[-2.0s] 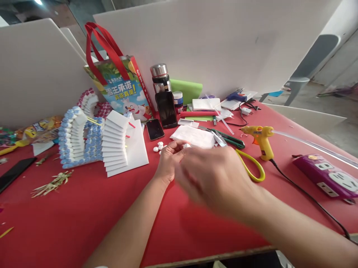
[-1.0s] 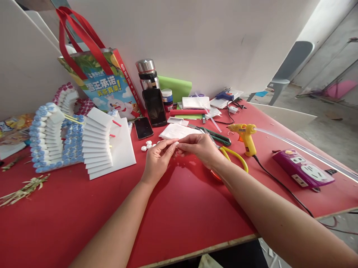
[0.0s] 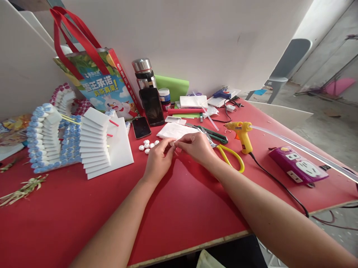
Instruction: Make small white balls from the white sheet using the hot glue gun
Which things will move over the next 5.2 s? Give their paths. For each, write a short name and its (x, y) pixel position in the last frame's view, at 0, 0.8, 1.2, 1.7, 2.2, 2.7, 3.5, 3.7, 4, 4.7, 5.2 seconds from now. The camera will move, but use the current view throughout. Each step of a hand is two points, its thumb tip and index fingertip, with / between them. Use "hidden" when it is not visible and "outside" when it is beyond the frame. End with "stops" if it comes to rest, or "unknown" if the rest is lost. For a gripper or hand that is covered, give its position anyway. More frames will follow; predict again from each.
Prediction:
small white tissue ball: (175, 144) (167, 142) (167, 141) (171, 143) (171, 147) (173, 145) (171, 142) (174, 142) (175, 144) (175, 144) (172, 144)
scissors with red and yellow handles: (220, 150) (214, 151) (212, 153) (192, 159) (193, 159) (203, 158) (215, 151) stops
left hand: (178, 146)/(179, 141) (167, 141)/(168, 139) (166, 141)/(169, 141) (170, 144)/(171, 143) (171, 145)/(172, 146) (172, 144)/(175, 147) (175, 145)/(173, 141) (175, 145)/(175, 142) (178, 147)/(178, 143) (175, 144)/(179, 141) (175, 144)/(175, 142)
right hand: (175, 141)/(179, 148) (218, 158)/(220, 153) (202, 164)/(207, 147) (186, 171)/(192, 151) (186, 168)/(193, 152) (195, 160)/(200, 151) (178, 133)/(179, 141) (175, 136)/(176, 143) (174, 141)/(179, 146) (176, 141)/(177, 144) (172, 141)/(176, 143)

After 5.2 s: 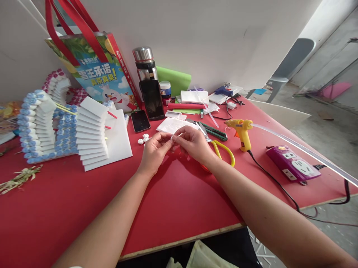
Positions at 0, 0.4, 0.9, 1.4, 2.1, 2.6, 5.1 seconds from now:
small white tissue ball: (172, 138) (173, 138) (174, 138) (172, 139) (163, 129) (199, 153) hidden
left hand: (176, 139)/(175, 137) (175, 139)/(176, 135) (175, 137)/(176, 135) (173, 136)/(173, 137) (167, 129)/(170, 133) (200, 151)/(203, 153) (152, 148)/(154, 147)
right hand: (173, 136)/(176, 137) (174, 139)/(177, 142) (178, 133)/(177, 137) (175, 140)/(171, 138) (179, 140)/(176, 140) unknown

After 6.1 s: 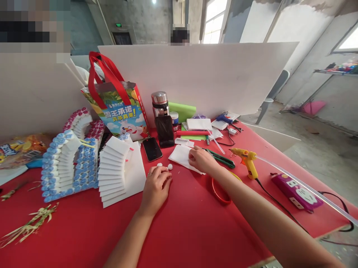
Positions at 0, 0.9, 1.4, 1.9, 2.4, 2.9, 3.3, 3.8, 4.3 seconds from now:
white tissue sheet: (185, 156) (194, 156) (193, 176) (195, 180) (198, 178) (198, 182) (198, 185) (198, 182) (201, 181)
left hand: (169, 176)/(172, 177) (184, 167)/(180, 155) (180, 169)/(177, 167) (181, 170)/(179, 166) (179, 172)/(182, 168) (179, 172)/(181, 168) (183, 171)/(186, 167) (186, 173)/(186, 168) (185, 173)/(186, 171)
right hand: (191, 161)/(190, 161) (205, 156)/(203, 157) (197, 161)/(193, 169) (194, 176)/(192, 173) (200, 166)/(197, 166) (199, 168)/(195, 166) (200, 171)/(195, 173) (195, 176)/(190, 171) (202, 172)/(195, 170)

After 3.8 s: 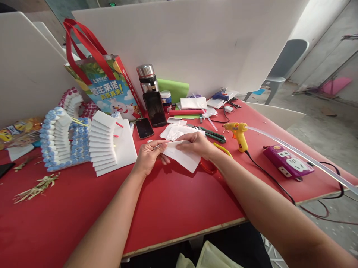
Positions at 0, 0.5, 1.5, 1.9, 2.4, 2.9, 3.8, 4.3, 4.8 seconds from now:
white tissue sheet: (182, 155) (184, 153) (183, 153) (183, 153) (191, 160) (191, 157) (195, 162) (199, 162) (195, 165)
left hand: (168, 144)/(171, 142) (165, 143)/(168, 143) (170, 146)/(173, 143) (167, 144)/(170, 144) (171, 150)/(173, 150) (177, 151)/(174, 149) (176, 150)/(175, 151) (172, 150)/(177, 149) (175, 149)/(175, 151)
right hand: (177, 147)/(175, 144) (184, 144)/(178, 142) (179, 148)/(173, 146) (185, 146)/(173, 146) (176, 137)/(173, 140) (174, 152)/(177, 156) (176, 152)/(178, 156) (177, 148)/(183, 149) (177, 150)/(178, 152)

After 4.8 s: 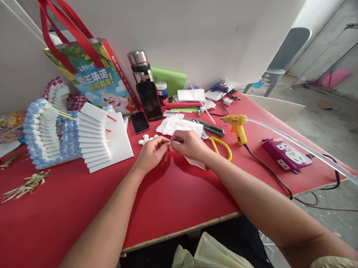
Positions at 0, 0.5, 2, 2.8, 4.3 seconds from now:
white tissue sheet: (192, 160) (193, 161) (188, 161) (187, 158) (184, 156)
left hand: (171, 143)/(171, 146) (170, 146)/(169, 152) (170, 142)/(171, 148) (167, 142)/(172, 145) (168, 140)/(173, 138)
right hand: (173, 145)/(174, 146) (175, 145)/(177, 147) (174, 144)/(174, 146) (171, 140)/(174, 143) (170, 138)/(170, 141)

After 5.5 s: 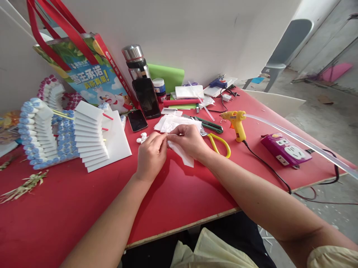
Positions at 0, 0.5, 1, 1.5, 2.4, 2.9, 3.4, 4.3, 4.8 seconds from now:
white tissue sheet: (182, 153) (183, 150) (183, 149) (184, 146) (175, 150) (175, 149) (177, 150) (183, 148) (167, 136)
left hand: (167, 138)/(171, 136) (169, 137)/(170, 135) (165, 136)/(168, 137) (166, 137)/(170, 137) (167, 137)/(172, 132) (168, 137)/(168, 134) (168, 138)/(167, 135) (167, 137)/(168, 135) (165, 135)/(165, 132)
right hand: (170, 137)/(171, 140) (170, 136)/(169, 139) (174, 121)/(178, 135) (163, 138)/(165, 143) (168, 136)/(172, 141) (168, 137)/(169, 140) (168, 138)/(169, 140) (167, 129)/(167, 140) (166, 135)/(170, 142)

